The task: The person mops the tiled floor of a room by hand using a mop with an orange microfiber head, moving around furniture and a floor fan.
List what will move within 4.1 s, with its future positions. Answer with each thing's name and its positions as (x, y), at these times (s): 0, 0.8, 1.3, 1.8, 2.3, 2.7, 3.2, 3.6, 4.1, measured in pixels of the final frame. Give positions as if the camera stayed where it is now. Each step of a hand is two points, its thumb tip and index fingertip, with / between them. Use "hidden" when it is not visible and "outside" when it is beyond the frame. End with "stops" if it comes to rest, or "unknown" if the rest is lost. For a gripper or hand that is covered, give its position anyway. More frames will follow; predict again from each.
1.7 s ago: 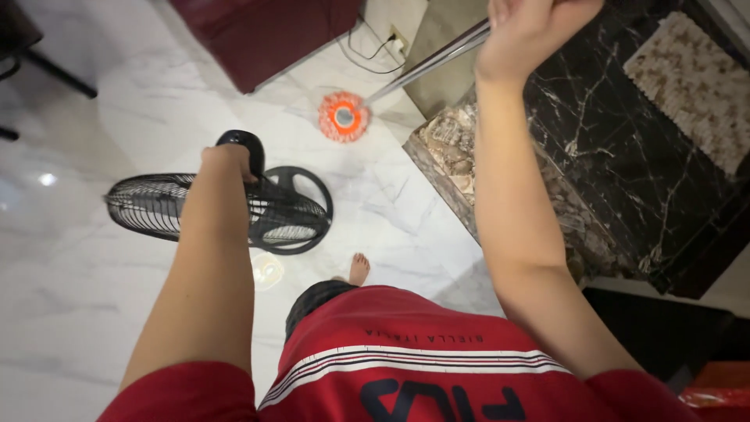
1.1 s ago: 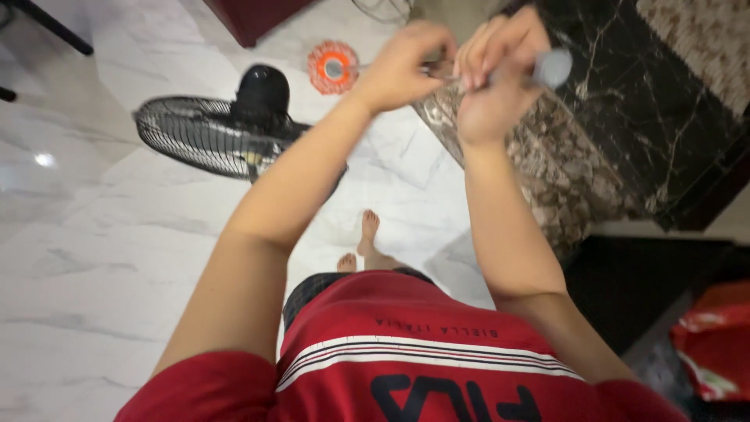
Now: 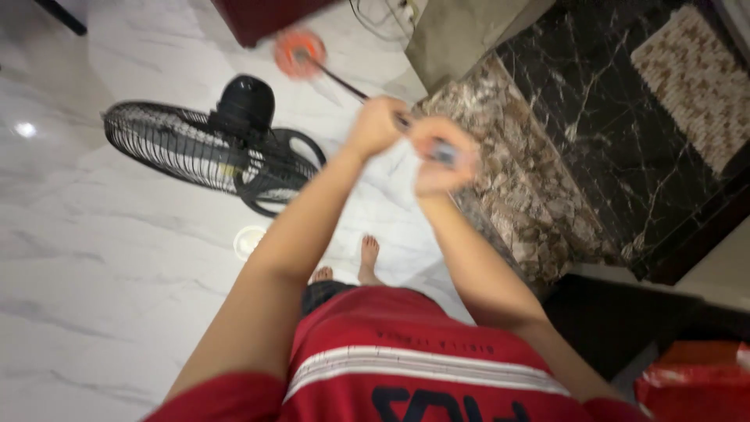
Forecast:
mop with orange microfiber head: (301, 54) (379, 18) outside (403, 54) (362, 115) (301, 104) (388, 257) (428, 238) (404, 232)
left hand: (415, 125)/(412, 117) (436, 97)/(429, 88) (441, 105)/(438, 95) (464, 142)/(460, 136) (450, 222)/(447, 218) (404, 208)/(403, 206) (527, 320)/(532, 312) (508, 324)/(501, 322) (473, 289)/(475, 268)
right hand: (488, 165)/(433, 145) (467, 117)/(437, 116) (450, 97)/(439, 114) (492, 141)/(473, 155) (473, 250)/(466, 251) (422, 236)/(413, 240) (611, 391)/(588, 399) (548, 378)/(534, 383) (521, 345)/(515, 353)

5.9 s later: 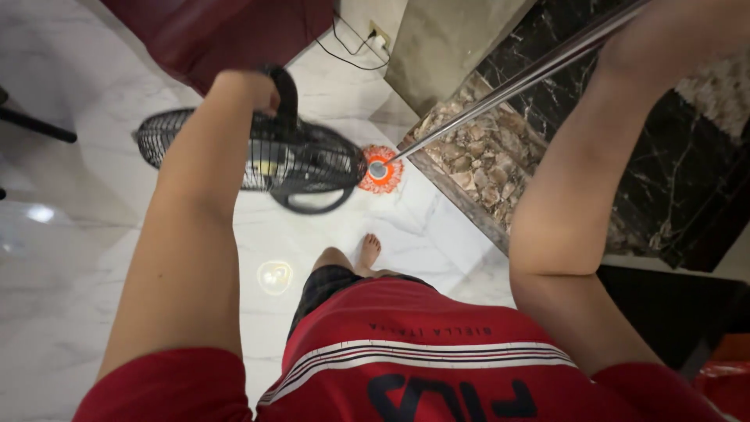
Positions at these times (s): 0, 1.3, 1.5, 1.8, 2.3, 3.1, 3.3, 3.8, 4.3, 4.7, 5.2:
mop with orange microfiber head: (379, 170) hidden hidden (421, 240) (442, 334) (498, 383) (543, 418) outside outside outside outside
black pedestal fan with round base: (267, 150) (311, 26) (329, 102) stops
left hand: (269, 118)/(274, 113) (414, 25)/(415, 15) (498, 153)/(538, 124) (571, 263)/(566, 257) outside outside outside outside outside outside outside

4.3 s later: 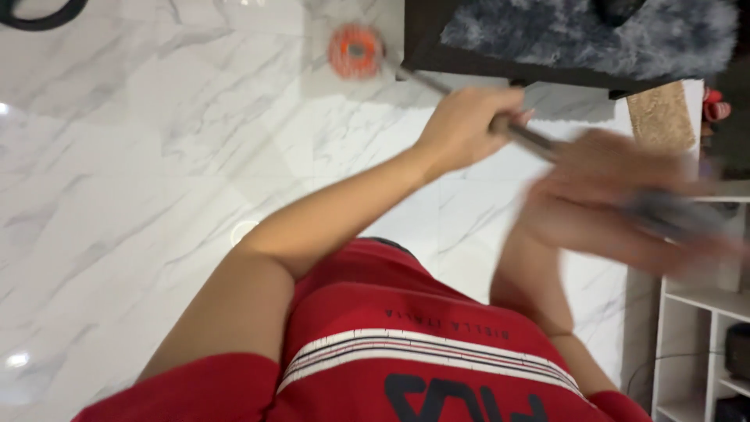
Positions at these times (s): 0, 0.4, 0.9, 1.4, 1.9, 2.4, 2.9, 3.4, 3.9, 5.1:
mop with orange microfiber head: (356, 52) (340, 11) outside (188, 0) outside (39, 11) outside (22, 53) (192, 77) (201, 244)
left hand: (506, 119)/(502, 117) (436, 112)/(432, 111) (388, 107)/(384, 106) (334, 99)/(331, 100) (288, 91)/(277, 104) (240, 85)/(235, 87) (218, 79)/(218, 80) (246, 72)/(242, 69) (345, 40)/(342, 42) (324, 155)/(324, 154)
right hand: (711, 281)/(618, 203) (501, 176)/(459, 162) (432, 179)/(404, 172) (355, 167)/(346, 160) (271, 157)/(275, 148) (181, 120)/(214, 130) (198, 95)/(215, 117) (258, 82)/(252, 101) (415, 18)/(391, 50) (411, 180)/(395, 179)

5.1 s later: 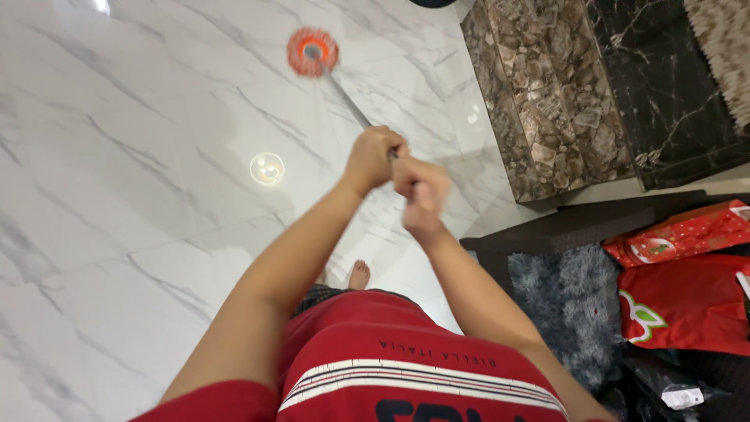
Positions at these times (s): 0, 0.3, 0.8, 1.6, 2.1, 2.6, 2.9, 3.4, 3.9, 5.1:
mop with orange microfiber head: (313, 53) (280, 72) (238, 101) (142, 42) (137, 185) (110, 344) (77, 316) (7, 266) (20, 245) (1, 245)
left hand: (400, 154)/(400, 155) (396, 133)/(392, 133) (370, 148)/(364, 155) (277, 142)/(273, 141) (284, 240)/(275, 238) (291, 296)/(287, 294) (237, 281)/(229, 282) (190, 269)/(175, 269) (195, 280)/(180, 274) (189, 287)/(179, 283)
right hand: (427, 185)/(411, 195) (432, 166)/(409, 168) (383, 192)/(382, 199) (248, 163)/(246, 167) (235, 297)/(237, 295) outside/(259, 409) (141, 401)/(180, 385) (41, 390)/(98, 380) (70, 377)/(125, 358) (80, 382)/(129, 366)

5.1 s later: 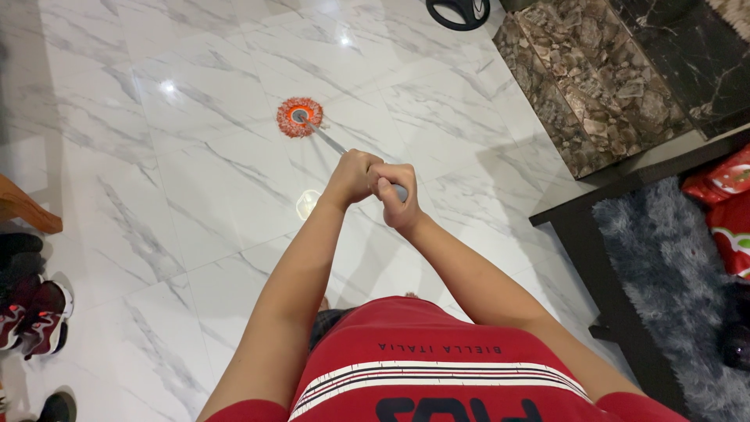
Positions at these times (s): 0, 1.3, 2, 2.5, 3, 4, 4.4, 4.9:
mop with orange microfiber head: (300, 117) (235, 190) (84, 191) outside outside outside outside outside
left hand: (382, 178)/(371, 178) (373, 177)/(367, 184) (246, 190)/(246, 200) (192, 209)/(196, 224) (179, 257)/(182, 272) (42, 228)/(38, 234) (10, 193)/(15, 202) (38, 258)/(38, 262)
right hand: (378, 180)/(384, 194) (405, 169)/(400, 198) (213, 201)/(236, 225) (144, 235)/(177, 256) (116, 349)/(147, 331) outside outside outside

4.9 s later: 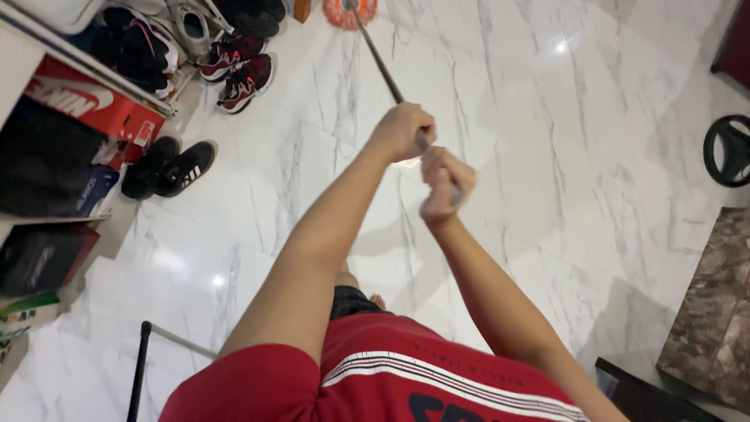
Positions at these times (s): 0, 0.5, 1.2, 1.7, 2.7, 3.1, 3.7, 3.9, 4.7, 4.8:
mop with orange microfiber head: (350, 8) (344, 199) (295, 209) (239, 325) (166, 380) (292, 412) (378, 397) (379, 410) (405, 315) (403, 265)
left hand: (437, 136)/(432, 137) (447, 235)/(442, 235) (392, 253)/(388, 252) (401, 333)/(395, 332) (354, 350)/(346, 356) (406, 378)/(397, 384) (443, 381)/(431, 384) (460, 389)/(444, 393) (466, 342)/(457, 343) (442, 305)/(438, 300)
right hand: (450, 165)/(444, 184) (507, 328)/(484, 326) (404, 349)/(395, 340) outside outside outside outside outside outside outside/(459, 402)

